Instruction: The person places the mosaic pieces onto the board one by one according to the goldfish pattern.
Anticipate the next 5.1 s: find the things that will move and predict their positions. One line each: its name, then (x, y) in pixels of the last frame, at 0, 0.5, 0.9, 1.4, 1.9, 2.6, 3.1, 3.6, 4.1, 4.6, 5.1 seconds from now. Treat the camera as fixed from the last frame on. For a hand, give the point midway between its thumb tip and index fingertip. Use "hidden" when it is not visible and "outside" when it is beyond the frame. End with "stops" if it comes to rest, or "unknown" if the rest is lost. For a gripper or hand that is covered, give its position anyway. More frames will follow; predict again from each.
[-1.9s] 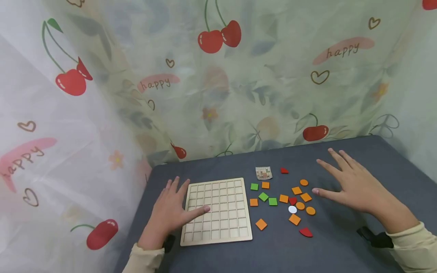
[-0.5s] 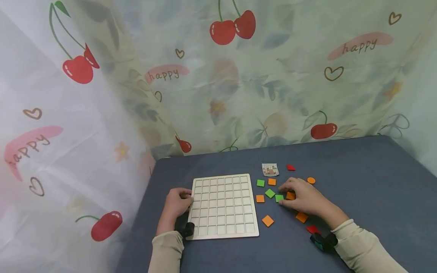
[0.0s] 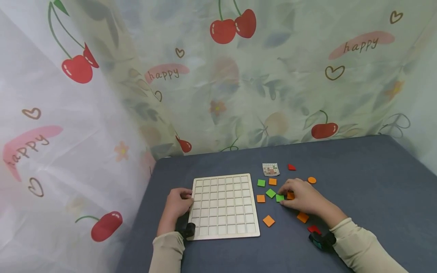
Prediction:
green square tile: (280, 198) (275, 193) (252, 190) (246, 192) stops
green square tile: (270, 193) (270, 193) (270, 193) (270, 193) (270, 193) (270, 193) (270, 193) (271, 193) (272, 193) (258, 188) (240, 192)
right hand: (276, 196) (272, 192) (250, 190) (244, 191) (244, 191) (265, 183) (265, 191) (266, 192) (267, 191) (254, 187) (237, 191)

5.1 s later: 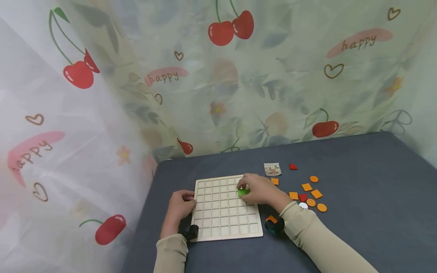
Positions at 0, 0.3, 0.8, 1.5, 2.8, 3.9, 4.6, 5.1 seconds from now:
green square tile: (263, 183) (263, 183) (263, 183) (263, 183) (262, 182) (239, 188) stops
right hand: (238, 192) (237, 192) (237, 193) (252, 181) (258, 181) (238, 186) (238, 186) (245, 181)

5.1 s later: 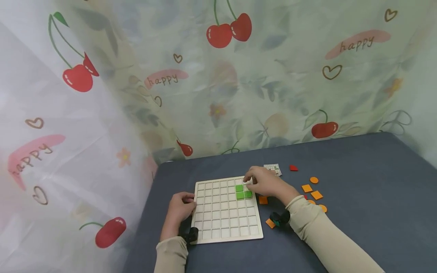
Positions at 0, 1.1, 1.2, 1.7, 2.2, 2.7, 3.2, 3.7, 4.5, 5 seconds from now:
orange square tile: (294, 197) (294, 197) (293, 196) (293, 196) (264, 192) (235, 202) stops
right hand: (245, 182) (286, 194) (286, 195) (286, 195) (260, 191) (232, 200) (228, 204) (230, 202) (232, 200) (265, 190)

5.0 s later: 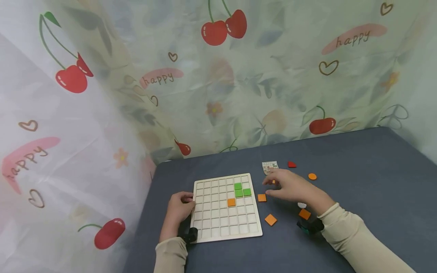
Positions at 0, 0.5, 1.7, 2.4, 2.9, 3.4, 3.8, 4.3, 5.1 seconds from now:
orange square tile: hidden hidden (315, 189) (258, 197) (231, 212) stops
right hand: (264, 188) (302, 188) (307, 189) (254, 196) (229, 210) stops

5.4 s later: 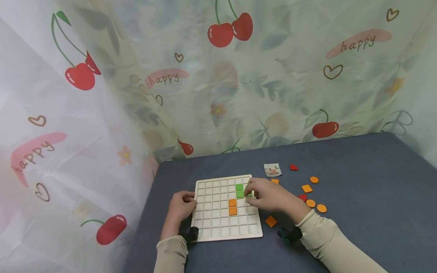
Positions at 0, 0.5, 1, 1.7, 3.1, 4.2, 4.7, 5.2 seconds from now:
orange square tile: (275, 181) (275, 181) (274, 183) (267, 188) (233, 221) stops
right hand: (245, 197) (268, 182) (271, 183) (265, 188) (233, 218) (253, 205) (288, 196) (298, 198)

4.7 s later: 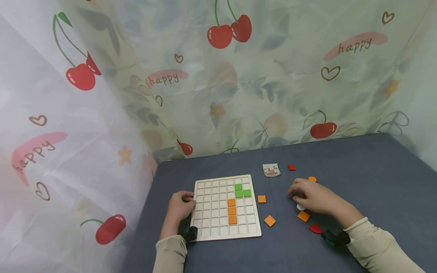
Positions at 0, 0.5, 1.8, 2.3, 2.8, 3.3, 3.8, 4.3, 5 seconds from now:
red quarter-circle tile: (301, 198) (301, 198) (268, 196) (241, 214) (241, 218) stops
right hand: (286, 196) (296, 197) (263, 197) (238, 215) (239, 218) (238, 217) (245, 209) (277, 191) (300, 190)

